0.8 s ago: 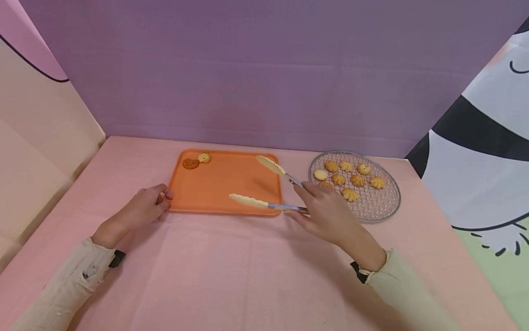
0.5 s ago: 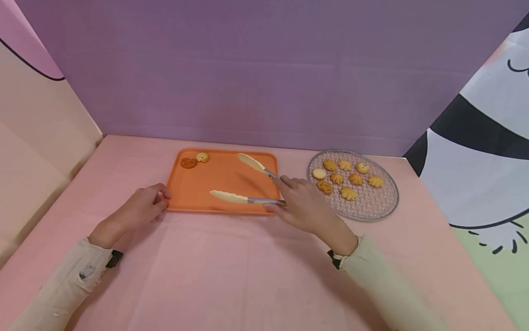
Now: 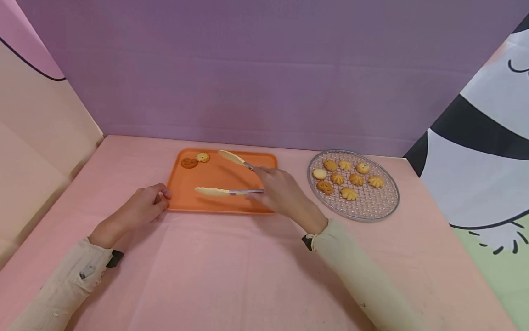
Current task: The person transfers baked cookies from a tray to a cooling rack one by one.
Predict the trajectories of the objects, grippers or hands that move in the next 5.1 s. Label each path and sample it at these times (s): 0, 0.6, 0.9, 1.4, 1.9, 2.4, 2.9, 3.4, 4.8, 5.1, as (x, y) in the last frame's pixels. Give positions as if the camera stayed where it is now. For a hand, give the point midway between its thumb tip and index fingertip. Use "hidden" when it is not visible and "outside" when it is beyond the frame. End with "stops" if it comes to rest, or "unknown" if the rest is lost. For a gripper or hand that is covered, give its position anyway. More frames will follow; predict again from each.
metal tongs with cream tips: (237, 179) (215, 175) (209, 172) (210, 171) (209, 170) (219, 170) (236, 177) (252, 184) (329, 199) (345, 202)
dark brown oval cookie: (189, 163) (189, 163) (189, 163) (189, 163) (188, 163) (198, 167) (210, 172) (224, 178) (295, 185) (312, 186)
right hand: (260, 183) (237, 180) (231, 180) (230, 178) (227, 177) (237, 172) (256, 179) (272, 186) (350, 208) (366, 210)

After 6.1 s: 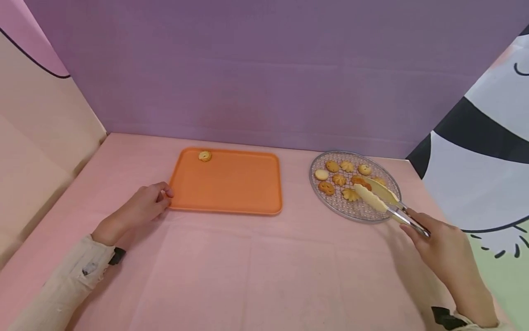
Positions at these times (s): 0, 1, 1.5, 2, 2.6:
metal tongs with cream tips: (393, 208) (399, 213) (401, 210) (401, 206) (362, 205)
dark brown oval cookie: (361, 184) (370, 194) stops
right hand: (409, 217) (414, 222) (416, 220) (412, 212) (374, 213)

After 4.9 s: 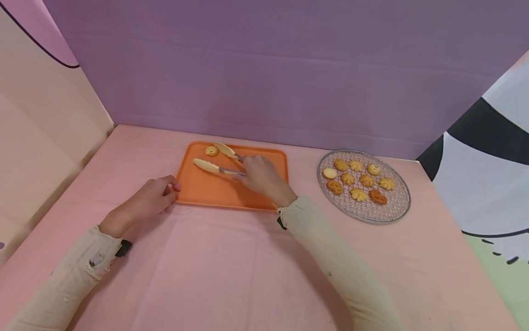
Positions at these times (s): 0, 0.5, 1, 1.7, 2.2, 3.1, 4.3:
metal tongs with cream tips: (228, 164) (224, 163) (233, 166) (243, 161) (252, 168) (299, 188) (359, 209)
pale round swirl cookie: (212, 151) (209, 154) (209, 158) (217, 154) (224, 158) (265, 173) (322, 187)
right hand: (249, 176) (246, 175) (255, 175) (265, 169) (275, 175) (322, 197) (380, 222)

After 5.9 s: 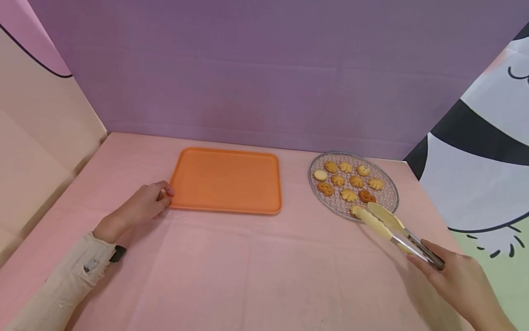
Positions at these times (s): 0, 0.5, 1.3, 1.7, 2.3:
metal tongs with cream tips: (398, 234) (375, 233) (323, 238) stops
right hand: (417, 249) (395, 243) (345, 240) stops

